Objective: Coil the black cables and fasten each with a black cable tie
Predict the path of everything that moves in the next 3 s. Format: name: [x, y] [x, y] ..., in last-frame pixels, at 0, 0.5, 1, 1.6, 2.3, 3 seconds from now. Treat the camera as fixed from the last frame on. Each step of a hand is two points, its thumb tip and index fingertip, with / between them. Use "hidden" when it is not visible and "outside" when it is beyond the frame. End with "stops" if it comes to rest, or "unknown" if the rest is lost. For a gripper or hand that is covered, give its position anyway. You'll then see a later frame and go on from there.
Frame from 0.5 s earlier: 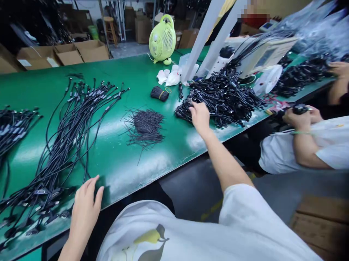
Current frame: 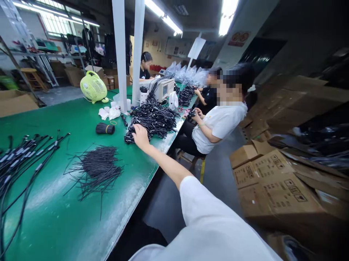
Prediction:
right hand: [132, 134]/[132, 127] outside [13, 165]/[26, 165] [28, 247]/[38, 227] outside outside

